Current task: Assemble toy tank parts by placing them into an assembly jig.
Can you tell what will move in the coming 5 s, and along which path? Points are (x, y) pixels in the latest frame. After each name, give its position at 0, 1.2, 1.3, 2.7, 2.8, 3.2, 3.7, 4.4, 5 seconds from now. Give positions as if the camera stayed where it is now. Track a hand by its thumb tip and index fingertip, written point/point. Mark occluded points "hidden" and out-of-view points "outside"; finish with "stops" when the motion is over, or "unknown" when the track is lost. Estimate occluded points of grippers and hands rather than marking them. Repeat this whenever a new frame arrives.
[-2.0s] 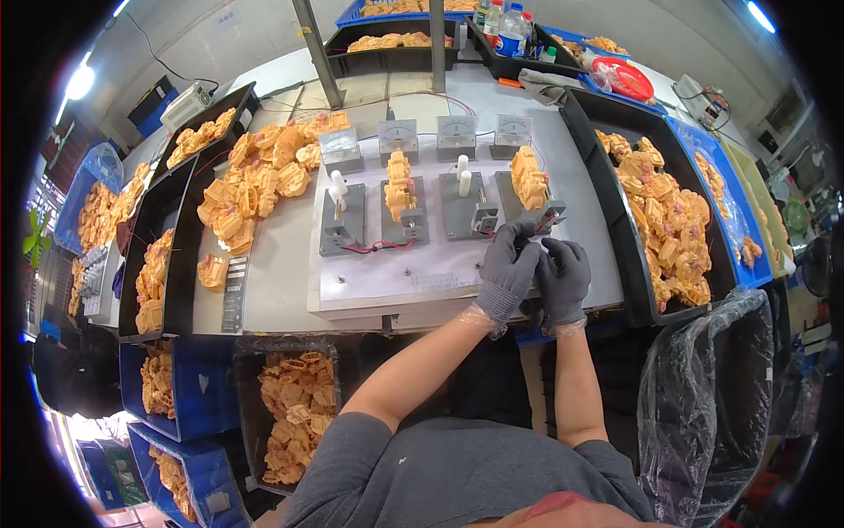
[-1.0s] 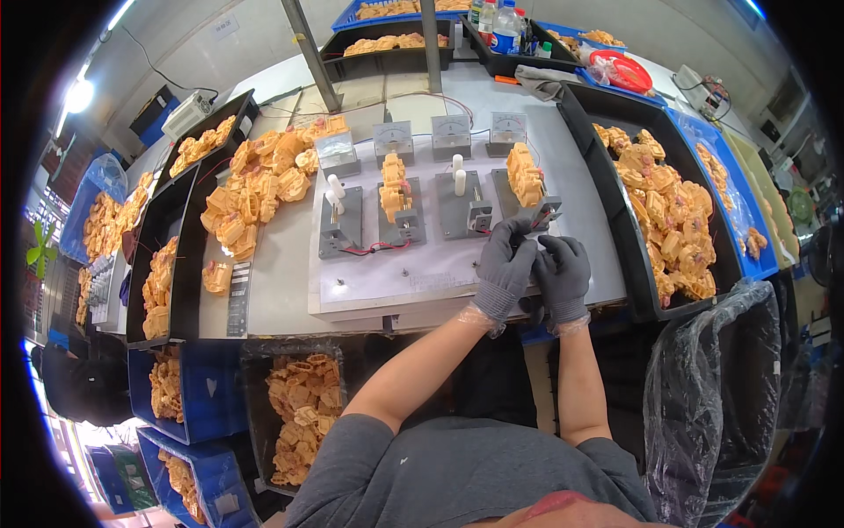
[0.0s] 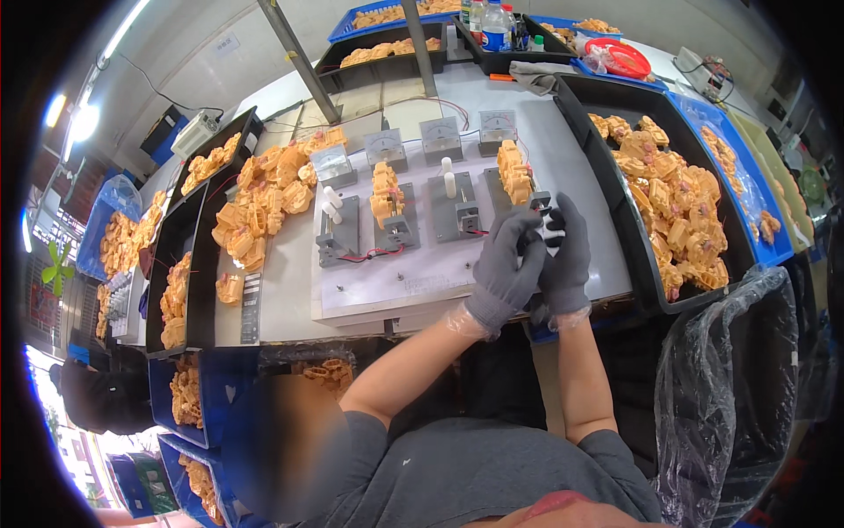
tan toy tank part: (514, 173) (159, 320) (140, 348) hidden hidden hidden hidden hidden hidden
tan toy tank part: (231, 288) (231, 288) (231, 288) (504, 134) (512, 139) (509, 154) (510, 173) stops
tan toy tank part: hidden hidden hidden hidden hidden hidden hidden (261, 219) (273, 244)
left hand: (534, 244)/(531, 217) (144, 327)/(148, 322) (148, 317)/(153, 313) (516, 138)/(501, 121) (529, 153)/(514, 135) (543, 182)/(523, 153) (395, 303)/(392, 294) (291, 229)/(281, 220) (279, 254)/(267, 246)
right hand: (529, 233)/(547, 205) (560, 203)/(575, 185) (565, 204)/(580, 186) (531, 229)/(539, 216) (529, 228)/(537, 215) (531, 235)/(541, 210) (513, 256)/(514, 242) (405, 284)/(409, 272) (403, 282)/(407, 266)

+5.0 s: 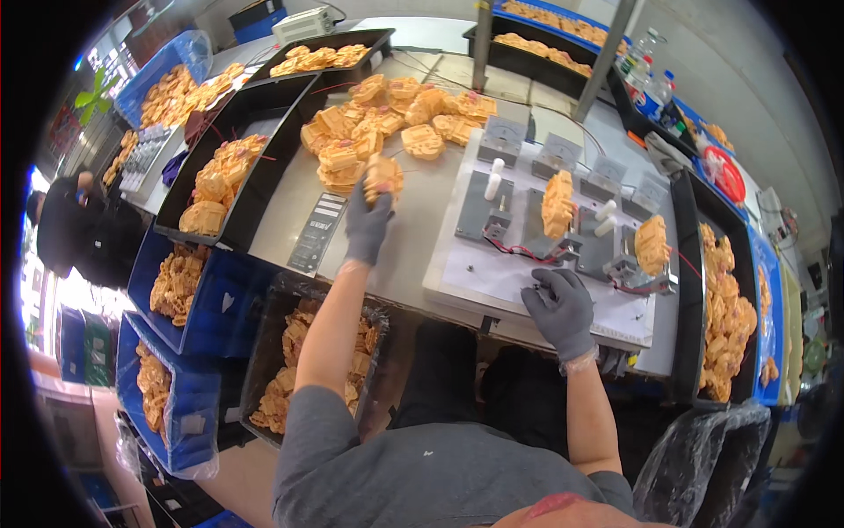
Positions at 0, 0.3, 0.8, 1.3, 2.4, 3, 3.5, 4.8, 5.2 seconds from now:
tan toy tank part: (558, 203) (558, 203) (558, 203) (558, 203) (558, 203) (558, 203) (558, 203) (559, 186) (535, 50)
tan toy tank part: (384, 178) (386, 223) (401, 224) (407, 222) stops
left hand: (384, 192)/(372, 176) (373, 226)/(374, 220) (396, 230)/(371, 219) (401, 235)/(381, 224) (384, 237)/(374, 225) (379, 239)/(369, 227) (378, 237)/(368, 226) (583, 224)/(568, 180) (536, 72)/(520, 40)

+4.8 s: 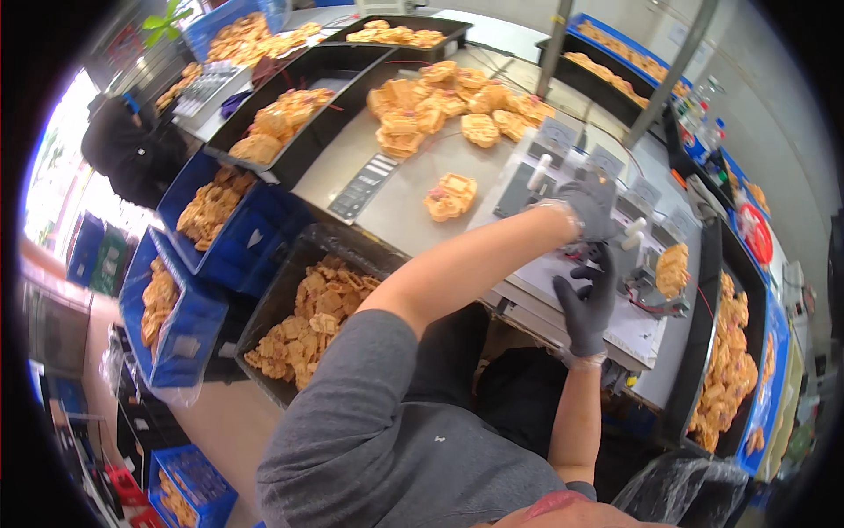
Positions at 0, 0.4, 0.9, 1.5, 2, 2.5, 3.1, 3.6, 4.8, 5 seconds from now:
tan toy tank part: (596, 191) (594, 61) (264, 132) (275, 133) (278, 110) hidden hidden hidden hidden hidden
tan toy tank part: (451, 197) (451, 197) (451, 197) (451, 197) (451, 197) (451, 197) (566, 164) (593, 205) stops
left hand: (612, 230)/(605, 188) (592, 80)/(583, 50) (256, 115)/(254, 114) (265, 119)/(260, 119) (278, 108)/(261, 114) (408, 157)/(389, 136) (557, 144)/(555, 130) (612, 213)/(608, 188) (551, 234)/(555, 223) (553, 235)/(557, 224)
right hand: (561, 280)/(597, 246) (574, 284)/(595, 249) (580, 285)/(604, 248) (579, 286)/(605, 250) (578, 295)/(605, 254) (575, 293)/(604, 250) (565, 291)/(581, 255) (565, 289)/(578, 254) (641, 327)/(645, 335) (642, 328)/(645, 336)

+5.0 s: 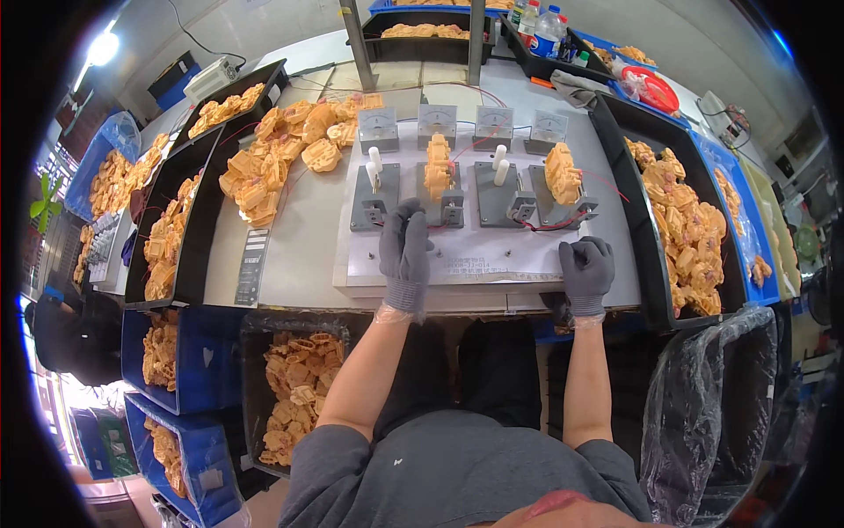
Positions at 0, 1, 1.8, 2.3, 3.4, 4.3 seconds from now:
left hand: (415, 217)/(417, 203) (584, 241)/(585, 223) (573, 235)/(570, 224) (572, 235)/(570, 218) (580, 246)/(578, 201) (565, 261)/(579, 219)
right hand: (566, 246)/(574, 252) (564, 250)/(571, 248) (565, 253)/(572, 250) (566, 252)/(573, 251) (562, 259)/(568, 242) (556, 175)/(562, 150)

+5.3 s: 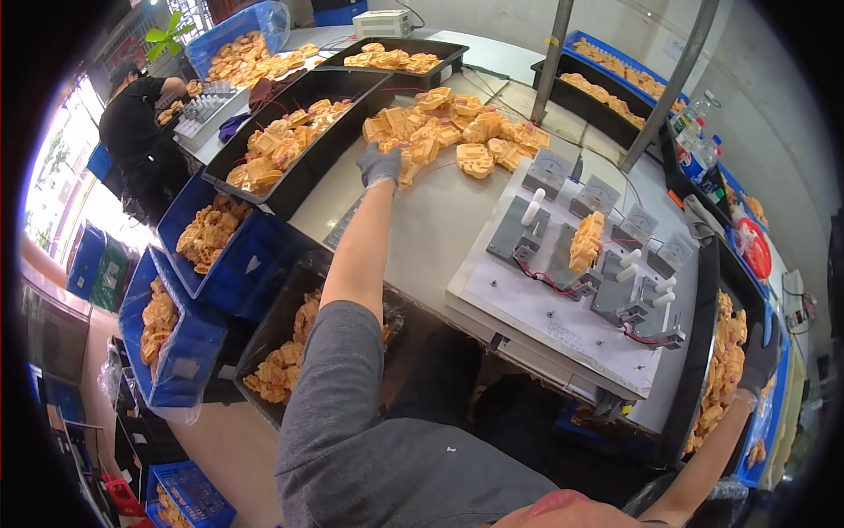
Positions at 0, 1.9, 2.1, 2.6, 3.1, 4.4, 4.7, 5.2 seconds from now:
tan toy tank part: (393, 153) (670, 283) (678, 290) (671, 300) stops
tan toy tank part: hidden (397, 182) (397, 182) (397, 182) (397, 182) (411, 235) (381, 243) (554, 326)
left hand: (393, 149)/(374, 145) (679, 305)/(676, 283) (685, 321)/(687, 294) (511, 296)/(519, 284) (455, 232)/(459, 222) (406, 235)/(384, 227) (362, 243)/(371, 232) (541, 341)/(553, 307)
right hand: (763, 326)/(777, 315) (645, 352)/(660, 338) (643, 355)/(662, 339) (610, 348)/(619, 341) (551, 314)/(557, 314) (551, 317)/(557, 310) (552, 320)/(558, 311) (552, 326)/(569, 301)

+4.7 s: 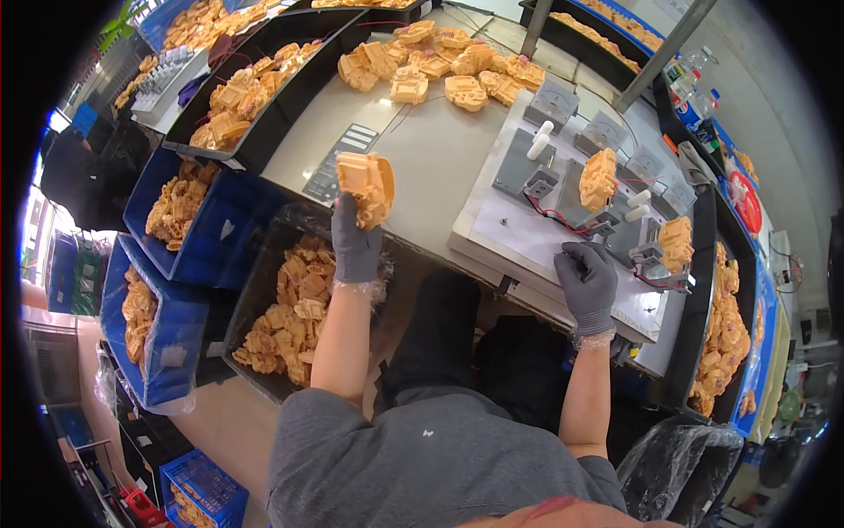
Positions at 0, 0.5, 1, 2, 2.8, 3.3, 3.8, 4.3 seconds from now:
tan toy tank part: (599, 178) (599, 178) (599, 178) (737, 276) hidden hidden hidden hidden
tan toy tank part: (365, 187) (573, 269) (589, 270) (559, 252) (613, 162) (600, 177) stops
left hand: (344, 190)/(352, 177) (559, 285)/(571, 248) (574, 282)/(587, 252) (555, 266)/(563, 234) (621, 181)/(616, 155) (583, 231)/(585, 194) (569, 233)/(562, 211) (520, 203)/(522, 184)
right hand: (561, 260)/(566, 251) (561, 267)/(579, 240) (565, 256)/(573, 237) (724, 270)/(740, 269) (573, 256)/(598, 216) (551, 252)/(567, 232) (649, 299)/(655, 296) (663, 319)/(669, 315)

